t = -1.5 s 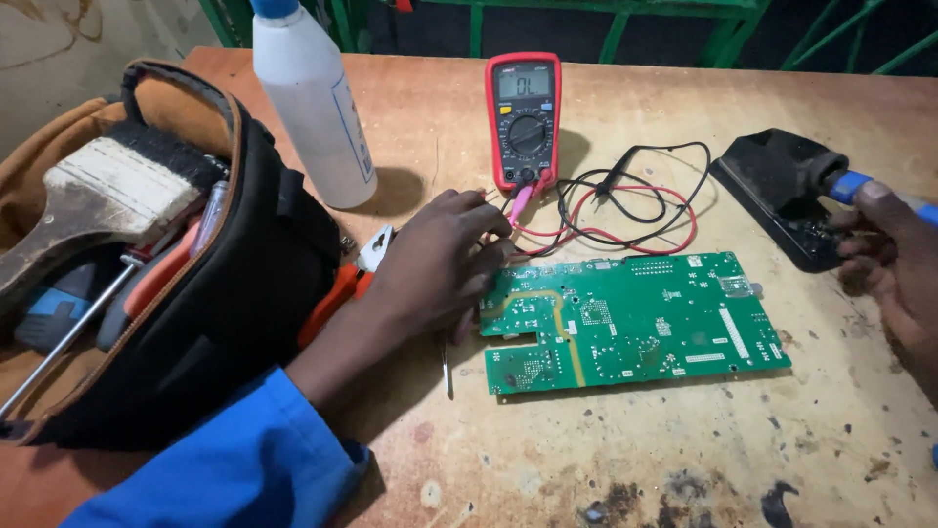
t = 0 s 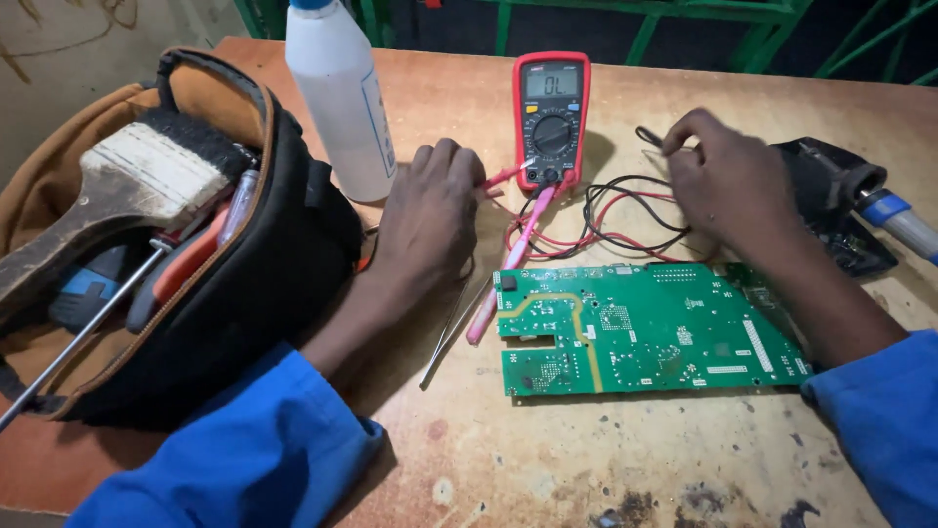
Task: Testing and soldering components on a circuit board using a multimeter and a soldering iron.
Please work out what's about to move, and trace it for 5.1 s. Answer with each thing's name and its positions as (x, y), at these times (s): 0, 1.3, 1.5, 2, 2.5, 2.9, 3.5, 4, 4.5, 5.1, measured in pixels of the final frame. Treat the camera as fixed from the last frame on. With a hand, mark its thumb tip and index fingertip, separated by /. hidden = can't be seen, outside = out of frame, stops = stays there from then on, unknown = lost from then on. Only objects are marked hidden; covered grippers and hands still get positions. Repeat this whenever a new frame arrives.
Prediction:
red multimeter probe: (498, 179) (509, 216) (517, 244) (522, 262) (538, 292) (541, 297) (540, 299) (536, 314) stops
black multimeter probe: (655, 141) (710, 247) (692, 255) (679, 276) (704, 298) (709, 296) (706, 297) (704, 306) (684, 325) (691, 314)
left hand: (465, 195)/(474, 186) (561, 212)/(560, 196) (555, 235)/(586, 241) (559, 271)/(583, 242) (579, 298)/(578, 294) (580, 297)/(582, 295) (583, 284)/(590, 285) (575, 304)/(588, 298) (570, 300)/(578, 300) (579, 309)/(579, 302)
right hand: (690, 159)/(669, 159) (647, 255)/(632, 250) (641, 250)/(622, 254) (618, 279)/(616, 257) (623, 295)/(621, 286) (622, 296)/(627, 300) (622, 303)/(618, 311) (622, 307)/(621, 319) (616, 322)/(619, 321) (609, 310)/(620, 301)

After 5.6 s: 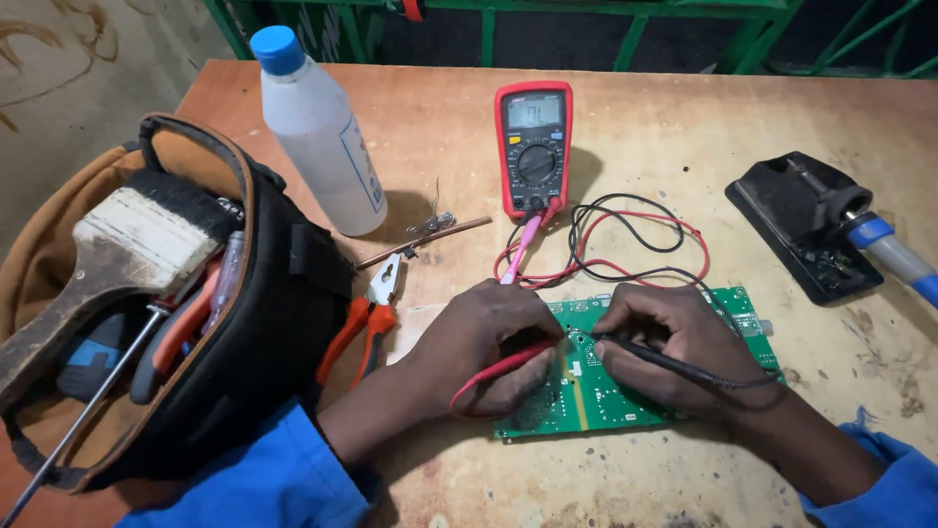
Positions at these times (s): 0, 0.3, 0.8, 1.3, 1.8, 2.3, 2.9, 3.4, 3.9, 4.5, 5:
red multimeter probe: (516, 361) (516, 364) (517, 368) (514, 362) (515, 365) (515, 365) (516, 365) (510, 353) (510, 352) (514, 352) (520, 333)
black multimeter probe: (668, 362) (666, 361) (666, 363) (664, 360) (669, 361) (673, 343) (671, 344) (668, 338) (668, 346) (714, 303) (672, 321)
left hand: (555, 358)/(560, 343) (547, 355)/(557, 351) (546, 375)/(565, 344) (552, 353)/(561, 341) (556, 354)/(562, 345) (553, 358)/(559, 352) (558, 356)/(563, 347) (551, 349)/(558, 341) (551, 351)/(558, 340) (551, 353)/(557, 341) (558, 336)/(561, 316)
right hand: (591, 346)/(596, 339) (598, 350)/(600, 345) (597, 348)/(597, 342) (596, 347)/(604, 347) (597, 346)/(598, 343) (599, 341)/(602, 339) (598, 340)/(600, 338) (597, 335)/(598, 336) (595, 343)/(596, 341) (633, 304)/(637, 294) (613, 318)/(608, 301)

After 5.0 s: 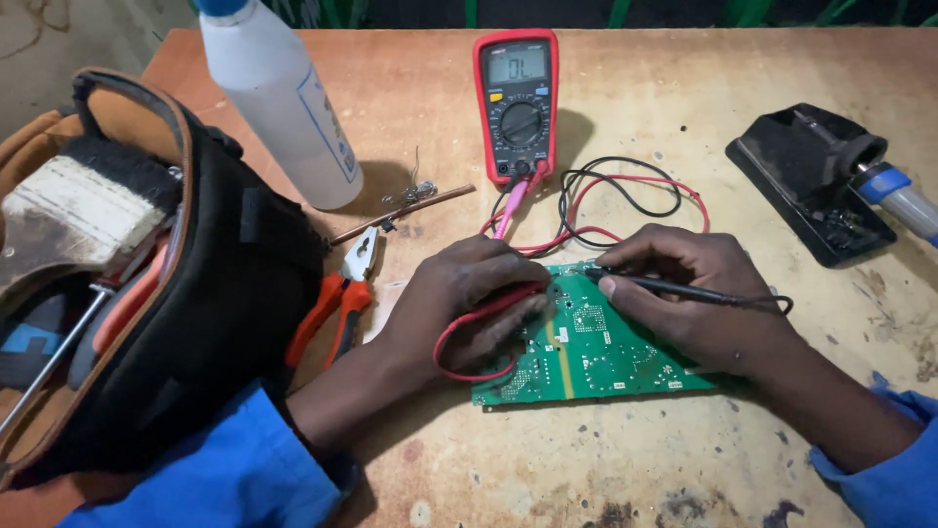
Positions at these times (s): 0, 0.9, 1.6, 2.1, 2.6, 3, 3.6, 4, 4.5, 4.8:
red multimeter probe: (504, 302) (498, 298) (495, 298) (494, 300) (496, 299) (496, 298) (559, 376) (568, 382) (571, 378) (574, 373)
black multimeter probe: (671, 287) (666, 291) (710, 248) (705, 248) (707, 239) (706, 240) (689, 270) stops
left hand: (545, 304)/(549, 283) (541, 304)/(552, 284) (545, 303)/(552, 283) (546, 303)/(554, 281) (546, 305)/(553, 282) (544, 303)/(552, 281) (589, 381)/(615, 357) (600, 389)/(624, 366) (596, 389)/(625, 366) (577, 403)/(627, 365)
right hand: (607, 286)/(601, 269) (604, 293)/(593, 271) (671, 294)/(671, 304) (666, 293)/(667, 303) (666, 287)/(675, 301) (666, 288)/(671, 302) (651, 314)/(658, 325) stops

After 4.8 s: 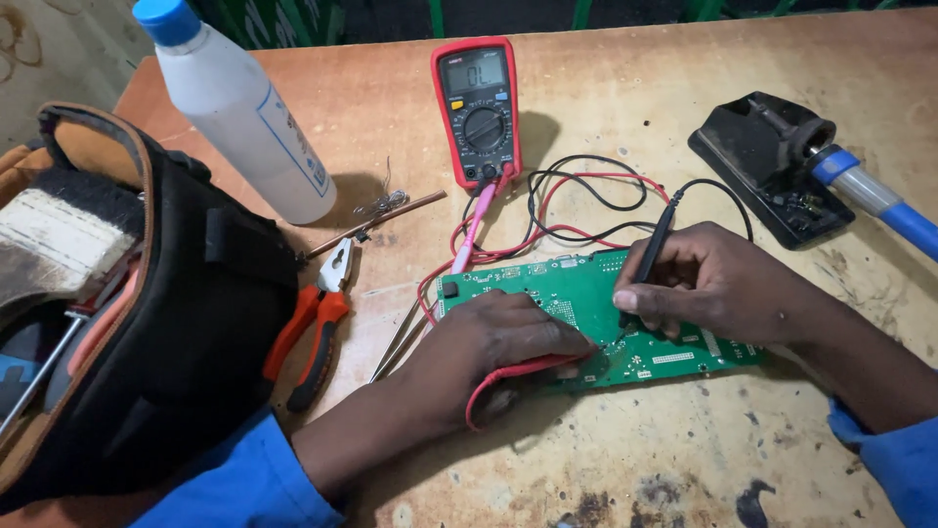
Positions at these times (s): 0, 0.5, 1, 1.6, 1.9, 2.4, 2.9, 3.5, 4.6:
red multimeter probe: (538, 364) (534, 365) (534, 362) (534, 363) (533, 364) (532, 364) (535, 365) (534, 364) (446, 255)
black multimeter probe: (651, 255) (647, 255) (645, 256) (643, 256) (643, 256) (643, 251) (642, 253) (642, 253) (670, 264)
left hand: (535, 392)/(592, 353) (568, 377)/(590, 354) (556, 372)/(590, 356) (568, 375)/(592, 355) (554, 375)/(589, 355) (562, 377)/(589, 354) (538, 384)/(592, 355) (573, 373)/(592, 354) (476, 251)/(486, 232)
right hand: (617, 300)/(625, 312) (615, 300)/(623, 308) (611, 301)/(622, 311) (611, 300)/(619, 308) (612, 299)/(620, 308) (611, 297)/(619, 307) (611, 296)/(617, 307) (609, 296)/(616, 305) (617, 273)/(580, 253)

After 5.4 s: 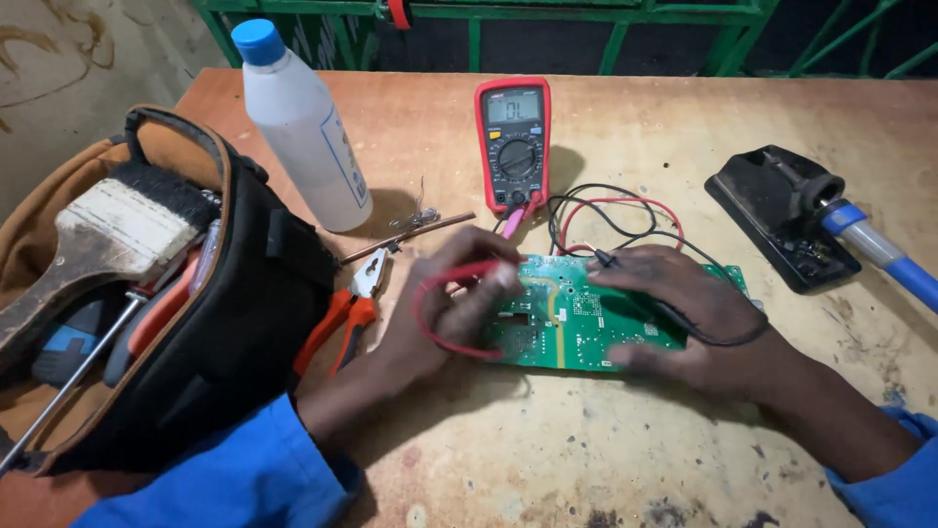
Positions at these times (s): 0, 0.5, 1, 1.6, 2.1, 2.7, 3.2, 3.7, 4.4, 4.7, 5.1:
red multimeter probe: (472, 270) (510, 309) (511, 314) (512, 314) (522, 314) stops
black multimeter probe: (642, 293) (650, 306) (644, 304) (640, 308) (640, 311) stops
left hand: (511, 271)/(514, 268) (534, 318)/(544, 300) (545, 317)/(542, 305) (541, 320)/(544, 299) (555, 315)/(547, 299) stops
right hand: (617, 353)/(590, 275) (603, 305)/(587, 285) (596, 295)/(584, 288) (591, 296)/(585, 285) (592, 299)/(582, 289) stops

